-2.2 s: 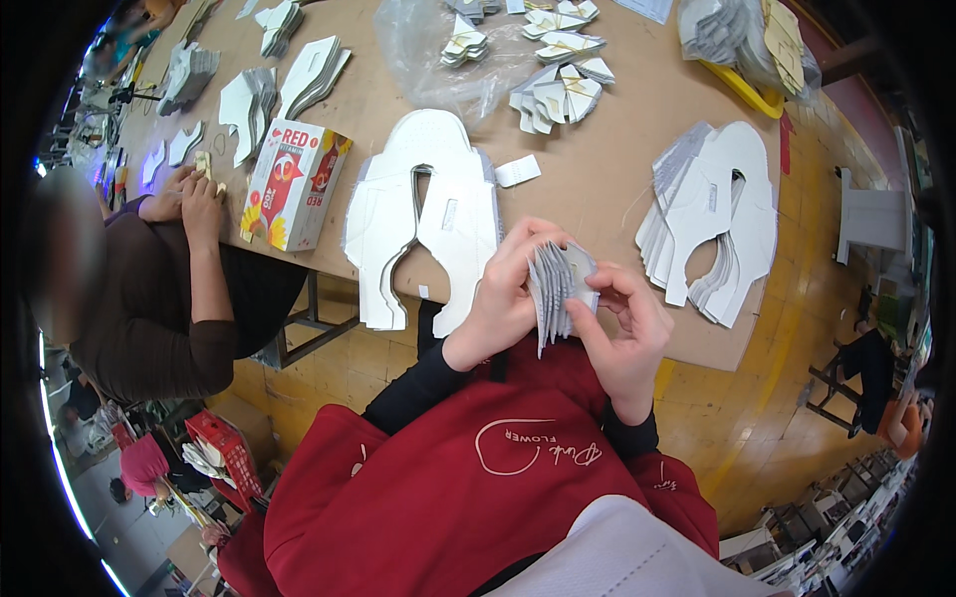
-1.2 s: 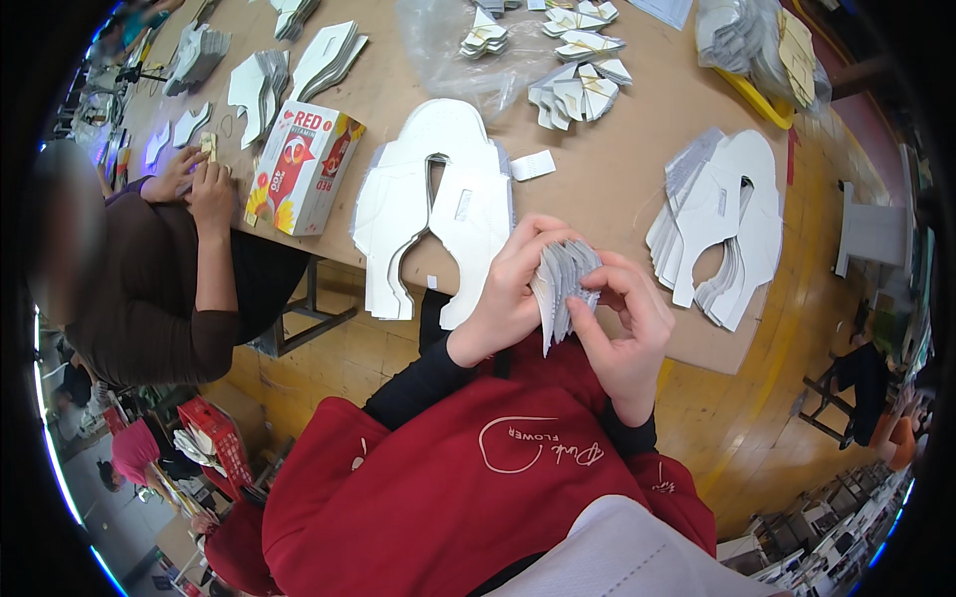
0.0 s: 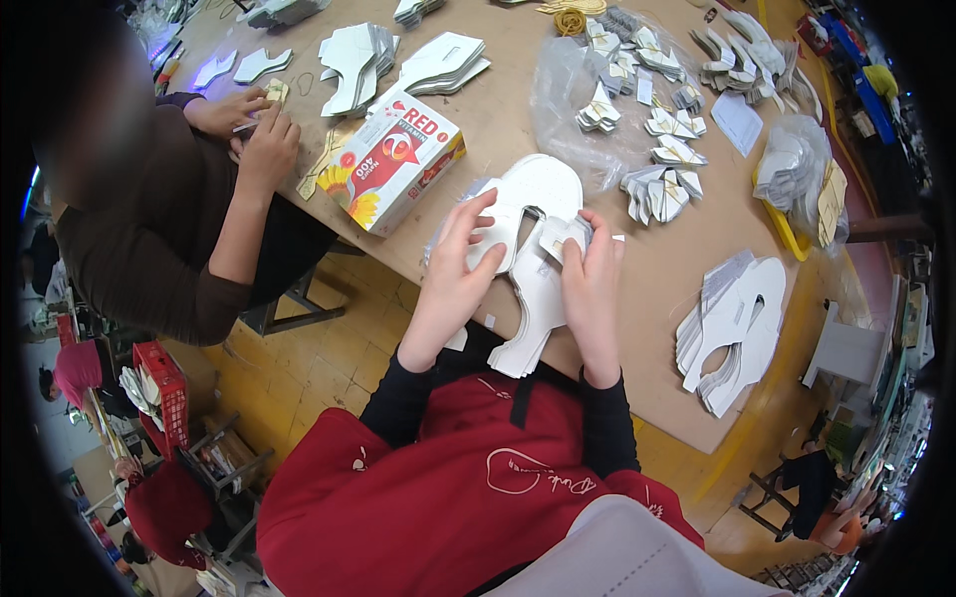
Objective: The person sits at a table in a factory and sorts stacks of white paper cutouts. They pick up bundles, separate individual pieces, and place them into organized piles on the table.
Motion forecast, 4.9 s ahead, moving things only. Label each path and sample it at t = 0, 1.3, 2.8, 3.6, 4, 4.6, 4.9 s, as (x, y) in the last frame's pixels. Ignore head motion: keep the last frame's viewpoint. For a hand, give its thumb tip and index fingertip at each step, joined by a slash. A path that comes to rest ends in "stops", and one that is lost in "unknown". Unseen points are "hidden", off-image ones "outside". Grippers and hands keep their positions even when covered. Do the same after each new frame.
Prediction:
rubber-banded bundle of white cutouts: (666, 191) (666, 191) (686, 119) (626, 148) stops
rubber-banded bundle of white cutouts: (602, 39) (602, 39) (602, 39) (602, 39) (602, 39) (601, 41) (620, 55)
left hand: (503, 248)/(497, 194) (423, 199)/(437, 183) (445, 203)/(454, 190) (448, 195)/(457, 183) stops
right hand: (573, 244)/(585, 218) (749, 278)/(754, 248) (714, 127)/(671, 115) (676, 65)/(676, 55) (631, 57)/(624, 29) (608, 46)/(601, 22) (616, 69)/(618, 45)

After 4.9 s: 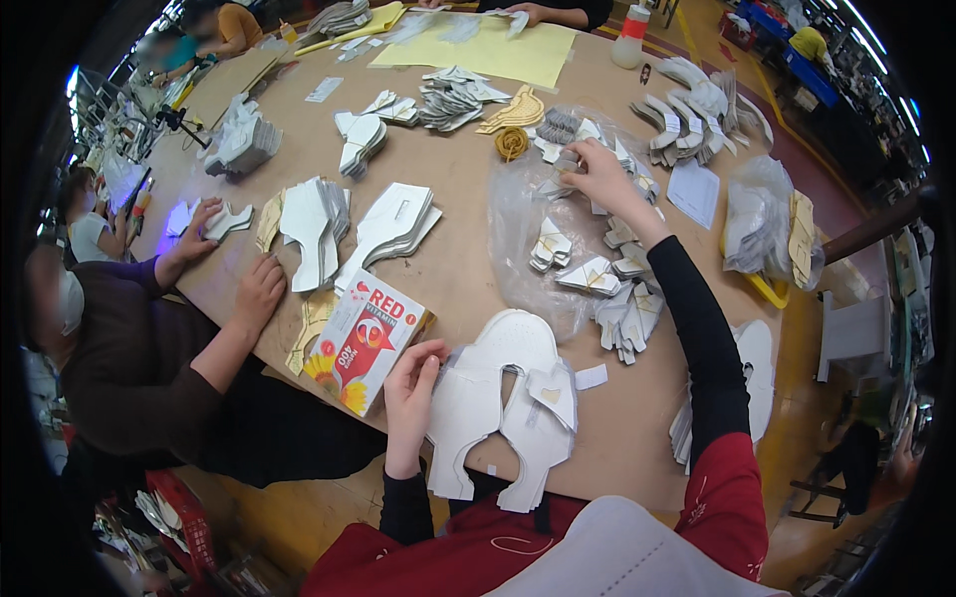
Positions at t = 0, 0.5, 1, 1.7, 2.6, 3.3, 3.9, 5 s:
bundle of small grey-edged cutouts: (606, 157) (606, 157) (607, 164) (645, 327) (627, 450) (599, 434) (630, 444) (620, 428)
left hand: (434, 357)/(440, 344) (439, 356)/(445, 344) (441, 358)/(447, 349) (481, 417)/(480, 378) (620, 465)/(631, 427) (604, 460)/(610, 410) (627, 465)/(631, 437) (614, 455)/(620, 420)
right hand: (565, 178)/(563, 149) (615, 140)/(612, 118) (625, 172)/(621, 154) (664, 347)/(662, 315) (661, 478)/(660, 477) (650, 493)/(657, 421) (643, 451)/(656, 413) (624, 447)/(643, 421)

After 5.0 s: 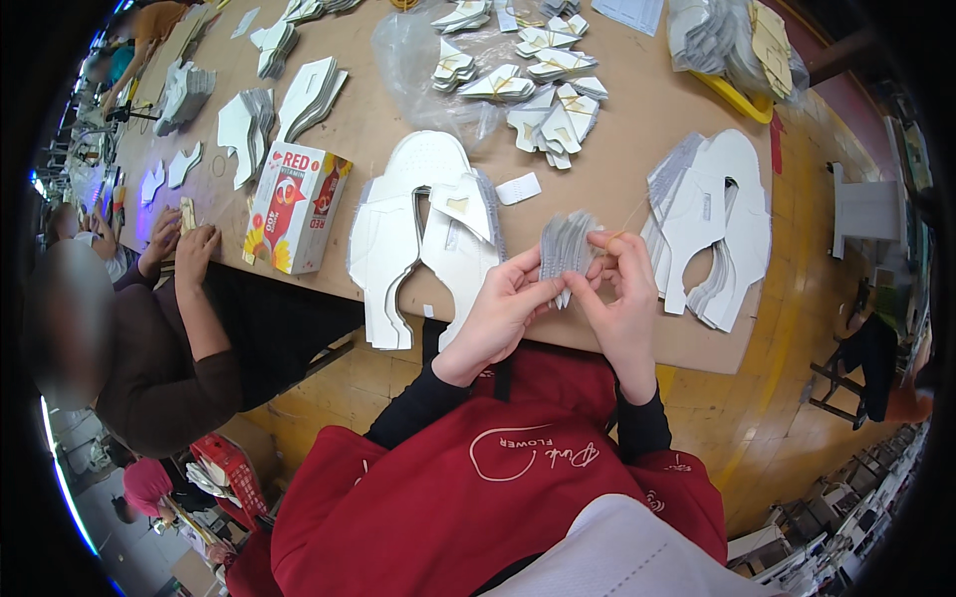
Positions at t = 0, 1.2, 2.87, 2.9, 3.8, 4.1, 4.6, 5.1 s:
bundle of small grey-edged cutouts: (569, 251) (568, 255) (583, 265) (583, 266) (568, 277) stops
left hand: (560, 281)/(567, 241) (566, 290)/(565, 245) (560, 229)/(585, 218) (560, 231)/(585, 219) (561, 237)/(587, 227) stops
right hand: (576, 274)/(594, 239) (581, 271)/(576, 245) (589, 295)/(614, 244) (588, 295)/(613, 244) (588, 281)/(602, 242) (595, 280)/(595, 264) (586, 288)/(590, 265) (590, 286)/(590, 267)

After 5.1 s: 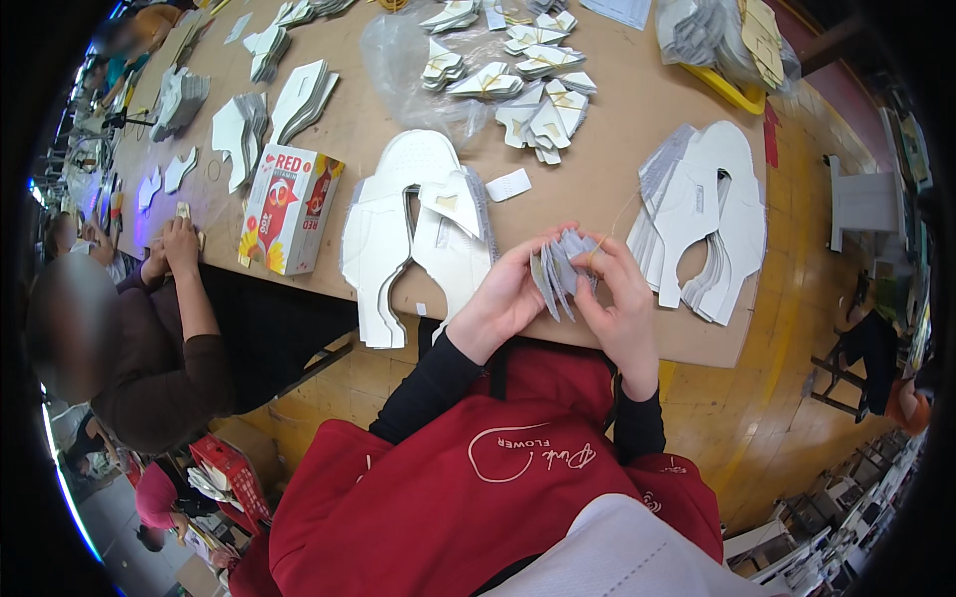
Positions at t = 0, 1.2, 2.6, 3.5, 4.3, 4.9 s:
bundle of small grey-edged cutouts: (562, 269) (580, 289) (581, 269) (594, 293) (612, 261) (562, 195)
left hand: (545, 234)/(573, 226) (572, 220)/(597, 222) (576, 285)/(572, 245) (571, 293)/(583, 265) (601, 281)/(616, 256) (554, 213)/(565, 191)
right hand: (582, 281)/(582, 261) (606, 279)/(587, 250) (583, 294)/(593, 243) (579, 309)/(600, 265) (687, 284)/(680, 208) (685, 286)/(674, 265)

